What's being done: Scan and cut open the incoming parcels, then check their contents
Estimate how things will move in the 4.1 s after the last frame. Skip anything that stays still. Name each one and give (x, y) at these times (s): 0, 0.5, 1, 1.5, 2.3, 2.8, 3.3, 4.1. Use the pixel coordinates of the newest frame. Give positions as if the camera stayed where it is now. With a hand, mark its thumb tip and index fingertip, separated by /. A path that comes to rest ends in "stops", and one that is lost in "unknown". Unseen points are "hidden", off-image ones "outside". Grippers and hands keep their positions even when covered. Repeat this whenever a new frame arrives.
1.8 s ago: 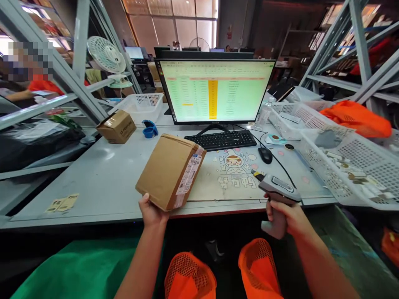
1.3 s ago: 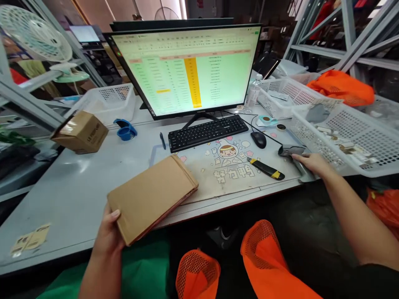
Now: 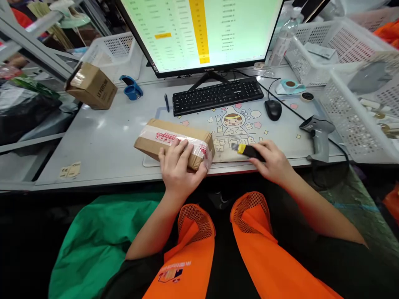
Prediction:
small cardboard box with white tape: (175, 144) (173, 146) (147, 146) (136, 147) (158, 148) (172, 149) (173, 153) (183, 146)
black and yellow utility knife: (249, 151) (222, 159) (239, 144) (193, 150) (210, 123) (163, 147) (209, 144) (260, 140)
left hand: (203, 163)/(197, 147) (194, 169)/(193, 152) (136, 168)/(125, 161) (177, 161)/(158, 150) (147, 161)/(132, 148) (172, 162)/(159, 155) (174, 162)/(164, 153) (180, 136)/(190, 118)
right hand: (249, 157)/(248, 144) (231, 155)/(225, 144) (240, 152)/(235, 139) (196, 156)/(189, 144) (210, 129)/(203, 117) (165, 148)/(171, 142) unknown

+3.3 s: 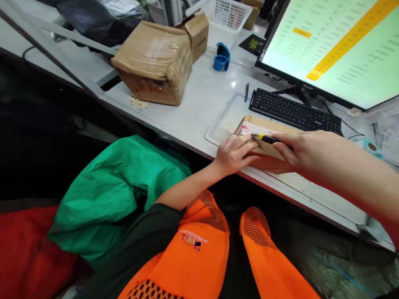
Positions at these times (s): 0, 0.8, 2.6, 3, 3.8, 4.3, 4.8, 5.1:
black and yellow utility knife: (290, 157) (321, 179) stops
round clear pouch with light blue trim: hidden hidden hidden hidden hidden (300, 200) (267, 205) (270, 208)
left hand: (259, 156)/(256, 143) (274, 136)/(284, 124) unknown

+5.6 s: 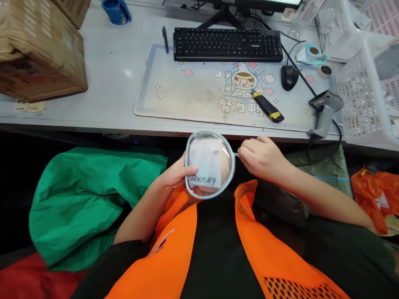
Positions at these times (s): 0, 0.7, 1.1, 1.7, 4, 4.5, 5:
round clear pouch with light blue trim: (210, 165) (213, 185) (217, 176) (218, 183) (194, 174) (194, 188) (198, 188)
left hand: (200, 169)/(206, 151) (199, 195)/(193, 151) (206, 194)/(212, 173) (213, 201)/(221, 179) (196, 145)/(189, 153) unknown
right hand: (235, 154)/(240, 162) (224, 183)/(220, 167) (221, 183)/(225, 186) (225, 188)/(226, 193) (207, 177)/(199, 161) (194, 191)/(187, 172) (205, 182)/(197, 165)

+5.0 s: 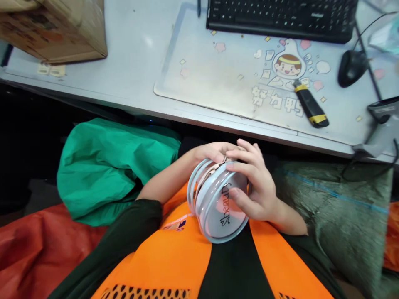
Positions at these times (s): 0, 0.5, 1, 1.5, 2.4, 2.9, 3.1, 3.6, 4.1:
round clear pouch with light blue trim: (219, 199) (233, 194) (236, 167) (225, 182) (240, 180) hidden hidden hidden hidden
right hand: (227, 191)/(222, 171) (248, 174)/(251, 158) (265, 161)/(252, 155) (235, 187)/(237, 194) (243, 187)/(242, 193) unknown

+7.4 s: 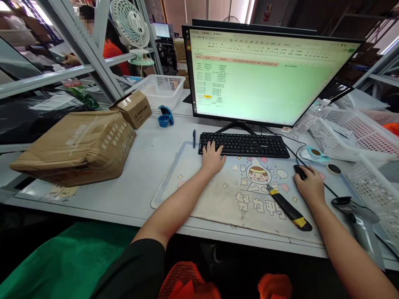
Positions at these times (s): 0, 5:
large crumpled cardboard box: (78, 147) (141, 186)
left hand: (224, 155)/(221, 145) (160, 237)/(140, 197)
right hand: (297, 174)/(299, 166) (263, 152)/(266, 149)

